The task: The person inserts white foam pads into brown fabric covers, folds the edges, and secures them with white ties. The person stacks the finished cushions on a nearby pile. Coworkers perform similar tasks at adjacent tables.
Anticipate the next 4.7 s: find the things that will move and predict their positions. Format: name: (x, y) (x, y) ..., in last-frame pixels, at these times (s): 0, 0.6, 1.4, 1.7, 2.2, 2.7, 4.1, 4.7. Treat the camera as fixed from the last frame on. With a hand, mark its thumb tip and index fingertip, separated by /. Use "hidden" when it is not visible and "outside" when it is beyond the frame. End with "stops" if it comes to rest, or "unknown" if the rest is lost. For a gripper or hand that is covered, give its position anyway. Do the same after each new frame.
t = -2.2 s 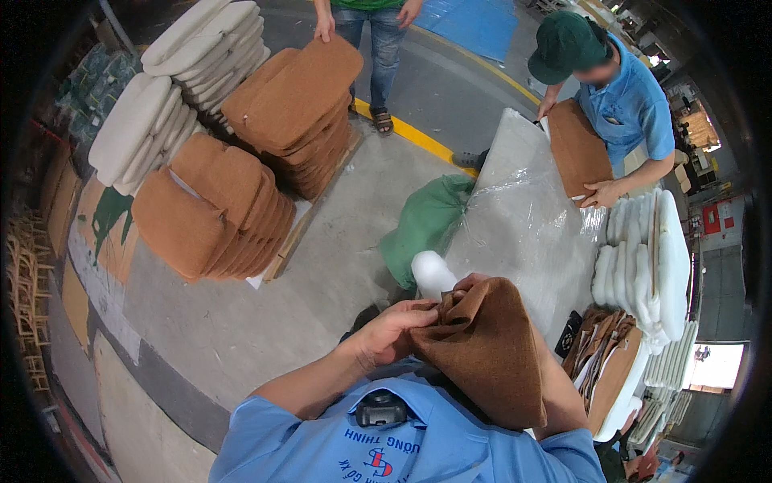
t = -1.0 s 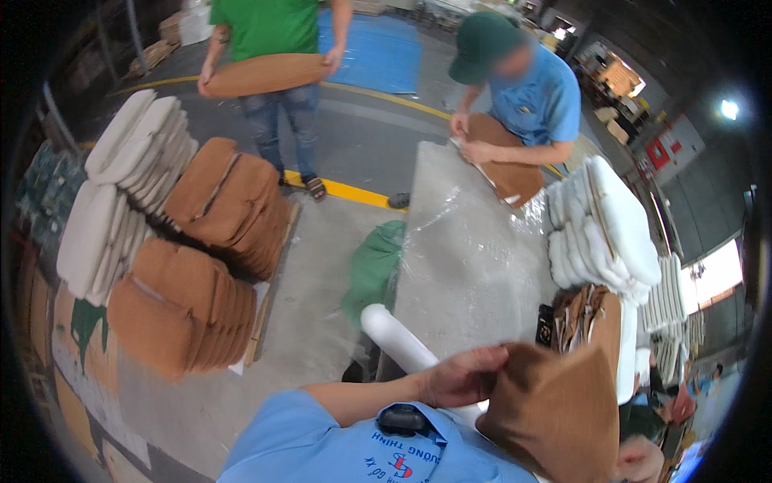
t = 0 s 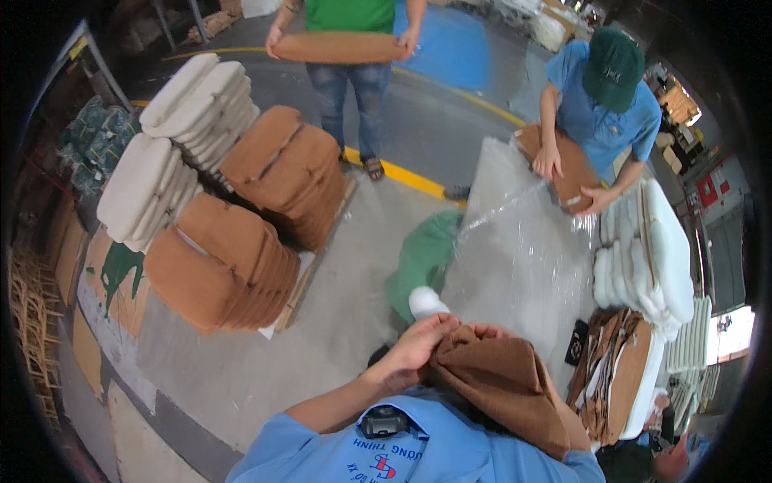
brown fabric cushion cover: (501, 384) (498, 369) (458, 330) (452, 328) (457, 340) (494, 354) (460, 425) (419, 442)
left hand: (453, 319)/(462, 325) (424, 317)/(439, 319) (410, 286)/(414, 288) (410, 309)/(419, 282) (409, 315)/(420, 299) (424, 325)/(430, 306) (478, 424)/(483, 434) (434, 432)/(445, 438)
right hand: (478, 333)/(457, 336) (455, 309)/(440, 319) (439, 264)/(427, 262) (474, 273)/(467, 276) (532, 403)/(533, 391) (561, 416)/(562, 410) outside (434, 448)/(452, 436)

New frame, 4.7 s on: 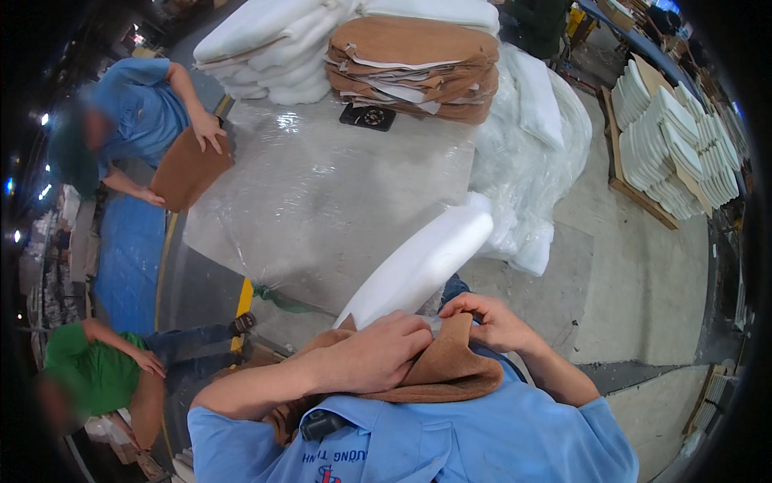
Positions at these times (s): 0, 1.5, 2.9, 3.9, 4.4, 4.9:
brown fabric cushion cover: (434, 368) (399, 317) (415, 285) (400, 257) (415, 293) (415, 307)
white foam pad: (416, 268) (416, 268) (443, 235) (409, 274) (395, 289) (440, 266)
left hand: (415, 362)/(427, 345) (454, 281)/(440, 286) (471, 249)/(468, 239) (448, 218)/(436, 232) (474, 238)/(459, 248) (430, 252)/(418, 263)
right hand: (458, 333)/(443, 313) (449, 293)/(457, 267) (462, 261)/(459, 256) (452, 224)/(443, 234) (468, 246)/(454, 251) (465, 248)/(451, 251)

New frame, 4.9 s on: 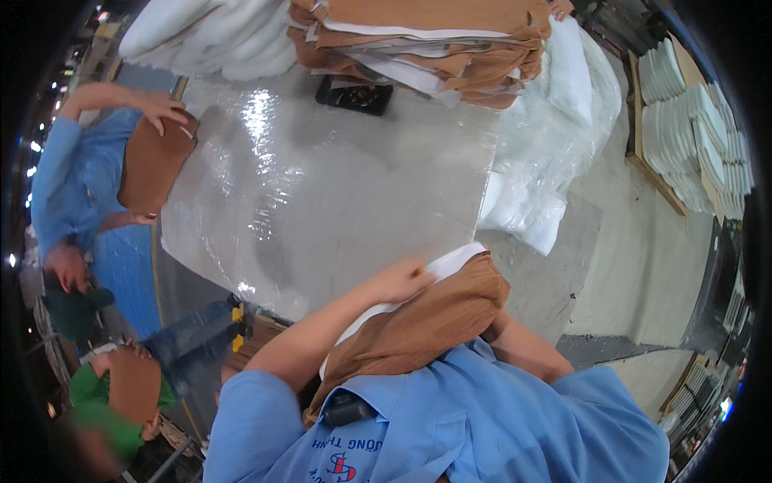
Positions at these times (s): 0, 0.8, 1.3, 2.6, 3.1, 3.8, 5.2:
brown fabric cushion cover: (416, 328) (417, 328) (417, 326) (402, 271) (429, 281) (466, 296) (458, 296)
white foam pad: (444, 266) (445, 264) (453, 257) hidden (492, 208) (488, 213) (494, 228)
left hand: (435, 277)/(420, 282) (391, 293)/(382, 305) (359, 282)/(353, 278) (405, 259)/(415, 260) (426, 227)/(429, 225) (460, 232)/(467, 240) (489, 215)/(484, 225)
right hand: (473, 254)/(458, 258) (477, 262)/(464, 269) (483, 256)/(477, 266) (431, 242)/(418, 235) (494, 242)/(478, 231) (510, 240)/(484, 235) (458, 284)/(444, 280)

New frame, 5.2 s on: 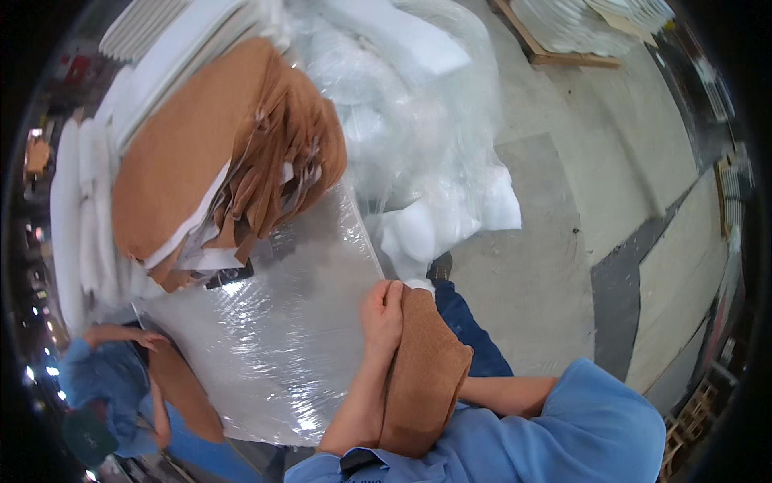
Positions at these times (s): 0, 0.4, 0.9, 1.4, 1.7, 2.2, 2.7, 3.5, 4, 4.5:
brown fabric cushion cover: (422, 368) (405, 381) (420, 388) (438, 391) (443, 392) (444, 391) (448, 390) (437, 385) (438, 378) (440, 376)
white foam pad: (419, 285) (418, 295) (429, 303) (432, 310) (436, 314) (427, 314) (428, 318) (428, 305) (435, 298) hidden
left hand: (399, 286)/(403, 294) (395, 301)/(398, 301) (400, 311)/(398, 315) (416, 331)/(410, 335) (418, 340)/(412, 342) (427, 340)/(419, 343) (430, 341)/(424, 342) (417, 312)/(420, 317) (427, 294)/(419, 310) (437, 291)/(428, 303)
right hand: (423, 350)/(410, 350) (445, 311)/(441, 307) (442, 333)/(447, 325) (449, 345)/(448, 329) (461, 348)/(459, 339) (454, 326)/(442, 321) (455, 325)/(446, 322) (444, 312)/(445, 317) (439, 299)/(441, 308) (448, 297)/(449, 302)

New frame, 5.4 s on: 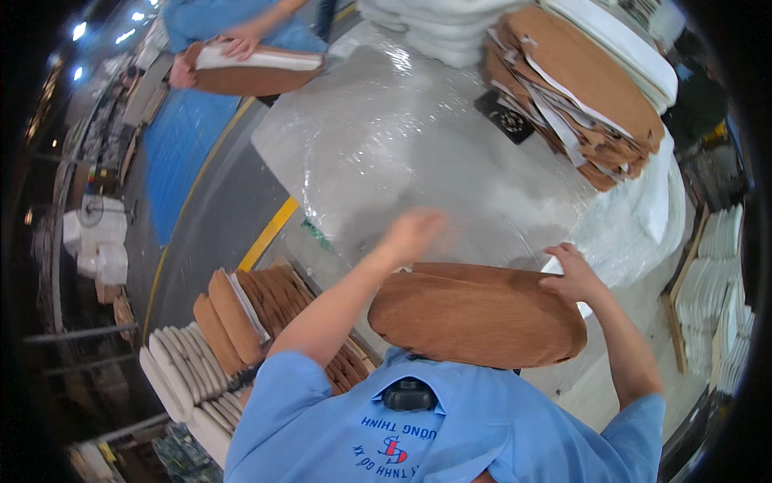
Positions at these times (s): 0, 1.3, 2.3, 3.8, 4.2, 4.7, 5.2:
brown fabric cushion cover: (476, 314) (467, 293) (469, 294) (482, 301) (485, 304) (485, 316) (488, 344)
left hand: (437, 226)/(437, 224) (492, 273)/(477, 265) (542, 248)/(533, 242) (525, 306)/(524, 288) (537, 304)/(530, 295) (544, 291)/(530, 292) (538, 307)/(525, 308)
right hand: (542, 284)/(544, 250) (487, 295)/(480, 283) (514, 308)/(504, 295) (518, 307)/(507, 296) (523, 306)/(509, 301) (532, 297)/(521, 291) (521, 305)/(511, 299)

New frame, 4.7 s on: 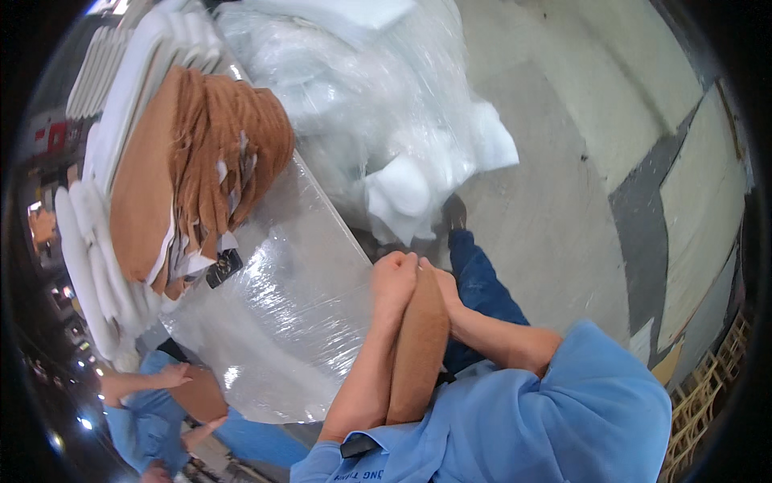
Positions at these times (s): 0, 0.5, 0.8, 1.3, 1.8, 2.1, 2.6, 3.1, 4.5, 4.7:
brown fabric cushion cover: (419, 344) (458, 334) (456, 335) (461, 336) (420, 346) (421, 346) (414, 353) (421, 345) (417, 345) (409, 357)
left hand: (417, 251)/(415, 267) (438, 256)/(436, 268) (437, 253)/(435, 268) (434, 259)/(433, 272) (421, 268)/(422, 282) (426, 270)/(428, 282) (394, 315)/(389, 320) (385, 327)/(386, 330) (367, 352)/(368, 354) (353, 381)/(355, 378)
right hand: (426, 257)/(413, 272) (433, 269)/(426, 272) (434, 269)/(422, 278) (438, 278)/(431, 288) (467, 263)/(437, 271) (451, 254)/(431, 278) (407, 253)/(408, 276) (397, 296)/(399, 284) (383, 301)/(395, 282) (383, 315)/(387, 292)

